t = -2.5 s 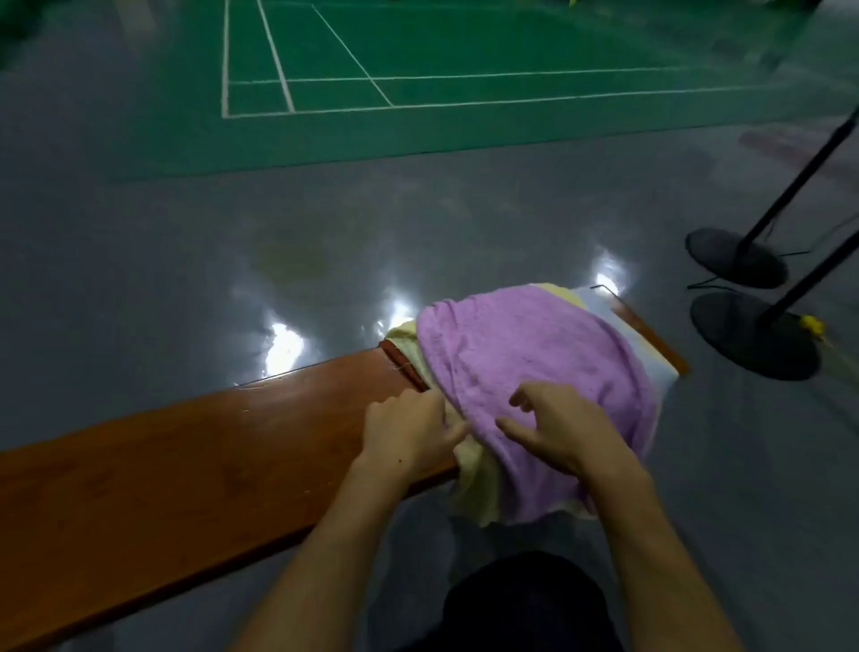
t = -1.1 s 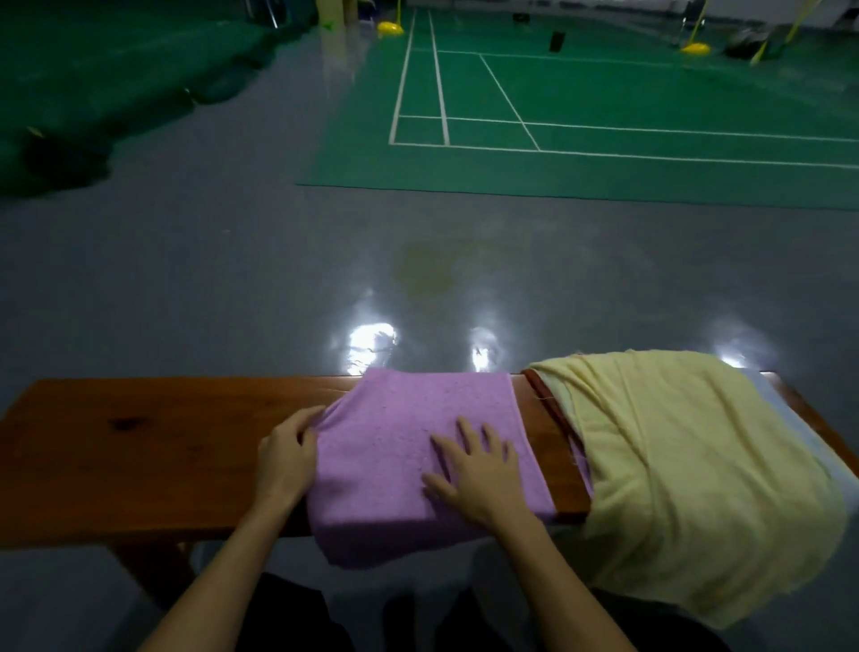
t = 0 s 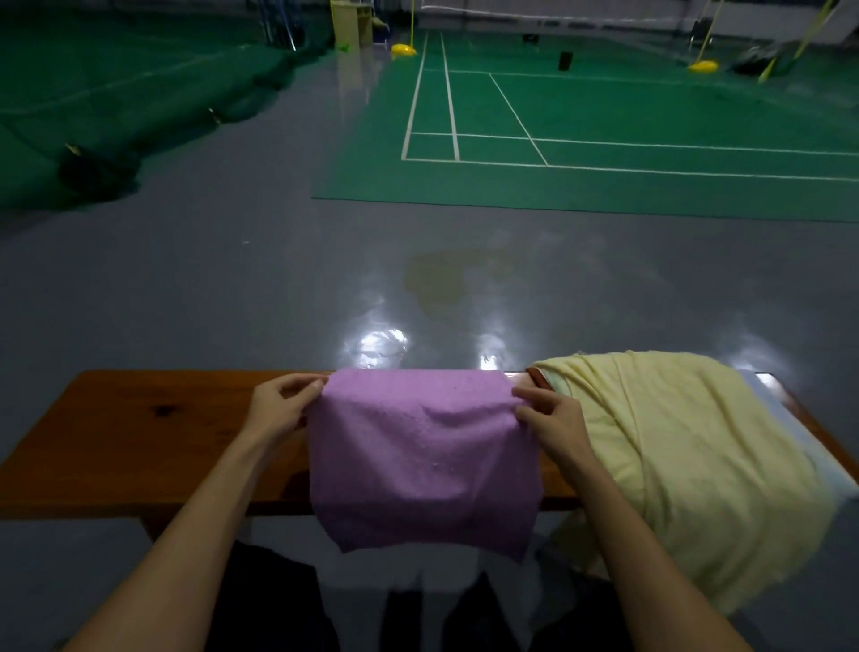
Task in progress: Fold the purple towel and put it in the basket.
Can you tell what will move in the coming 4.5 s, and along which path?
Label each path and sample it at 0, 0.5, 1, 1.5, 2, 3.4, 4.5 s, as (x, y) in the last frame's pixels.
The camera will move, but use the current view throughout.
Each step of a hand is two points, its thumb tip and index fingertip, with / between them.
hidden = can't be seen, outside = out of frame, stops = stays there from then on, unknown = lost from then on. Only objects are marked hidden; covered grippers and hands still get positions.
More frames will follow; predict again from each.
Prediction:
purple towel: (424, 450) (422, 458) (421, 458) (431, 533) (414, 454) (418, 454) (405, 445)
left hand: (322, 387)/(324, 382) (305, 371)/(304, 352) (288, 334)/(287, 336) (304, 361)/(298, 356) (331, 349)/(332, 350) (449, 405)/(449, 400) (419, 399)/(422, 396)
right hand: (520, 410)/(518, 391) (535, 384)/(540, 373) (568, 390)/(579, 380) (564, 387)/(567, 381) (498, 359)/(501, 365) (486, 419)/(495, 415) (469, 464)/(461, 456)

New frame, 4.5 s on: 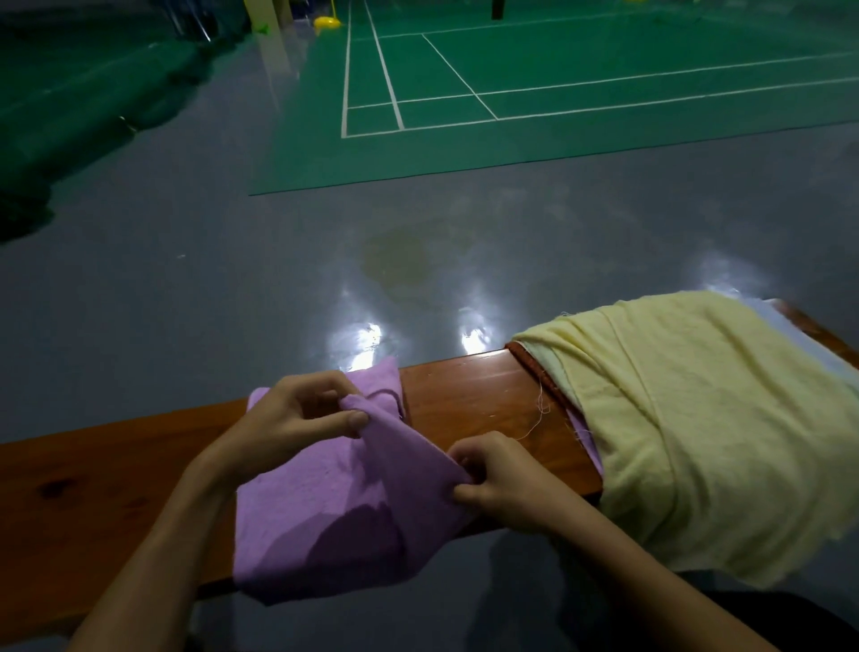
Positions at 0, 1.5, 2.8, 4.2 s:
purple towel: (352, 491) (392, 449) (423, 449) (405, 430)
left hand: (364, 420)/(368, 415) (341, 355)/(323, 340) (349, 360)/(348, 360) (397, 484)/(386, 432)
right hand: (448, 487)/(438, 477) (468, 352)/(461, 329) (460, 355)/(468, 347) (406, 488)/(406, 425)

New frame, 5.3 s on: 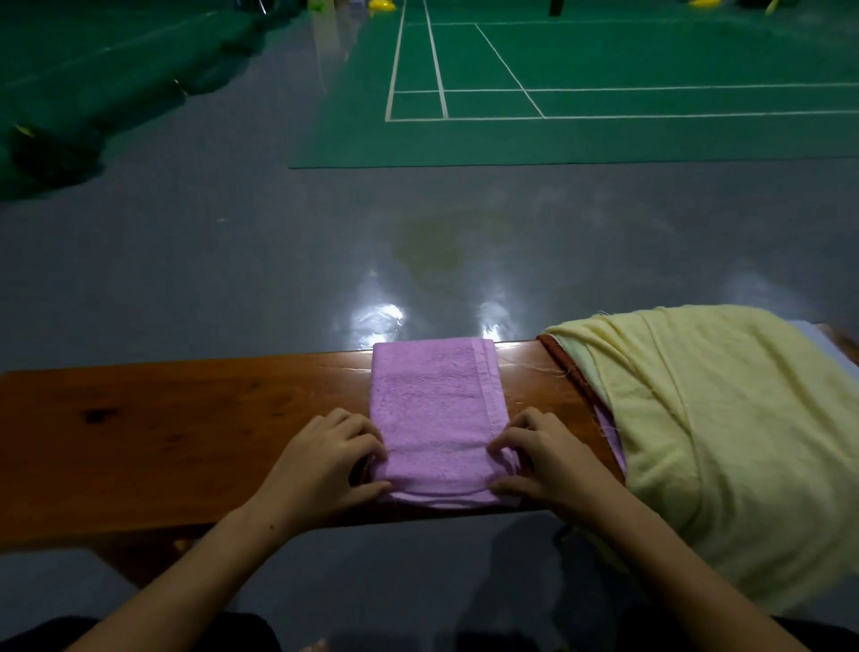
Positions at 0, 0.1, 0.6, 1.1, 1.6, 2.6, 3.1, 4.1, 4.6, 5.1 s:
purple towel: (438, 422) (438, 415) (437, 390) (445, 430) (450, 424) (438, 408) (442, 406) (443, 407) (445, 403) (440, 433)
left hand: (393, 488)/(383, 460) (391, 474)/(382, 456) (380, 420)/(379, 416) (391, 449)/(397, 410) (394, 380)/(405, 375) (396, 373)/(390, 372) (433, 426)/(427, 375) (390, 466)/(395, 429) (385, 422)/(379, 419) (384, 405)/(370, 416)
right hand: (488, 484)/(486, 448) (486, 468)/(486, 440) (491, 427)/(494, 423) (494, 421)/(490, 414) (504, 376)/(497, 389) (476, 379)/(480, 367) (449, 422)/(457, 372) (494, 465)/(484, 419) (502, 424)/(509, 417) (489, 399)/(496, 406)

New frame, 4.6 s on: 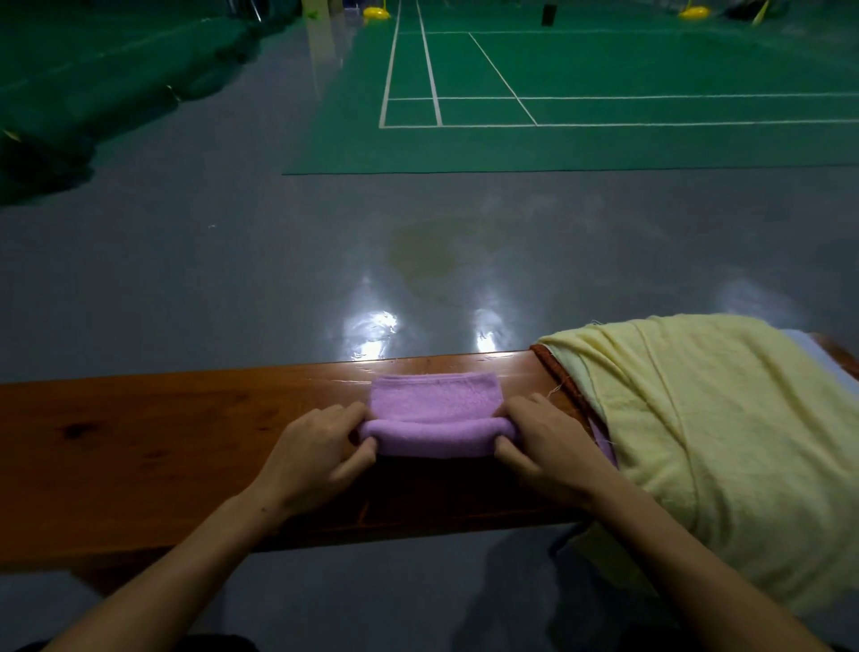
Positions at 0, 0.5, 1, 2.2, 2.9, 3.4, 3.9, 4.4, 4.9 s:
purple towel: (436, 417) (432, 447) (424, 444) (423, 460) (374, 422) outside outside outside outside
left hand: (375, 437)/(368, 434) (374, 419)/(360, 430) (418, 457)/(413, 411) (421, 415)/(409, 407) (342, 377)/(316, 367) outside outside outside outside
right hand: (495, 439)/(502, 430) (482, 412)/(489, 419) (427, 456)/(431, 421) (430, 453)/(464, 456) (407, 455)/(416, 405) (49, 598)/(42, 537) outside outside outside

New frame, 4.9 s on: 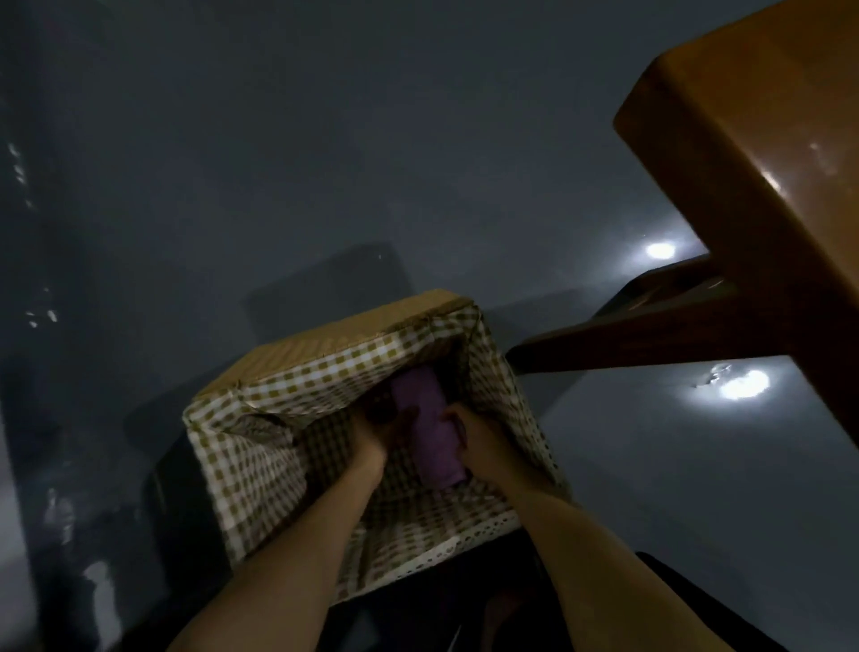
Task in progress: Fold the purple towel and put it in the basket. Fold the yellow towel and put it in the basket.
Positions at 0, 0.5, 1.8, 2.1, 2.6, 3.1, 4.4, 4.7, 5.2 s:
left hand: (427, 396)/(388, 384) (398, 413)/(392, 392) unknown
right hand: (448, 432)/(440, 419) (449, 437)/(452, 406) unknown

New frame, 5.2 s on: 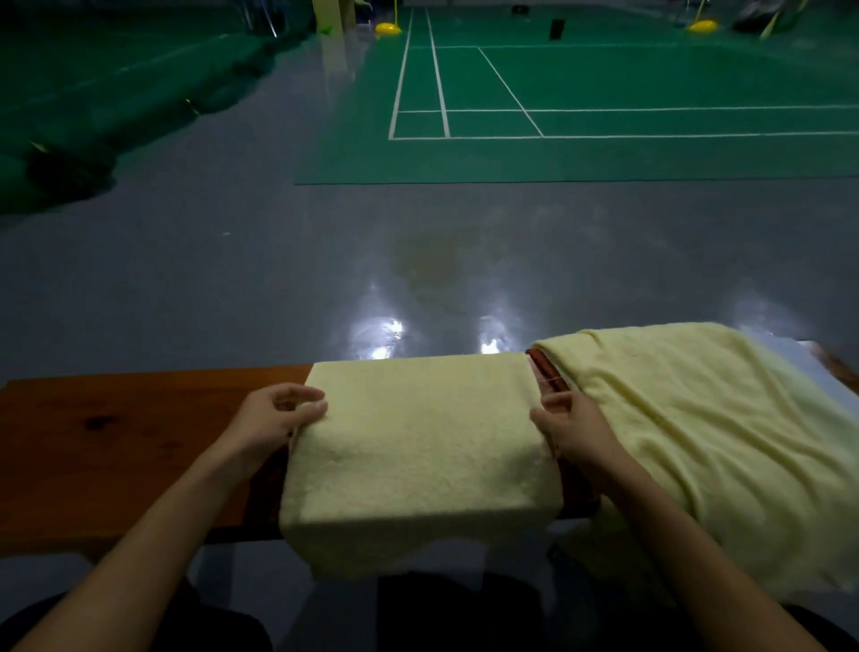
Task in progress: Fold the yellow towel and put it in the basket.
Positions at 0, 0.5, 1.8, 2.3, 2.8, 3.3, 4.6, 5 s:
yellow towel: (423, 457) (420, 471) (403, 433) (429, 533) (415, 436) (410, 446) (409, 451) (401, 449)
left hand: (326, 408)/(324, 396) (307, 422)/(306, 400) (189, 236)/(195, 241) (200, 308)/(202, 323) (302, 312)/(290, 323) (328, 335)/(312, 324) (434, 405)/(434, 404) (482, 408)/(490, 383)
right hand: (530, 409)/(539, 415) (535, 422)/(533, 403) (606, 257)/(606, 278) (630, 296)/(622, 324) (518, 308)/(527, 329) (488, 339)/(494, 324) (509, 425)/(522, 442) (480, 421)/(499, 394)

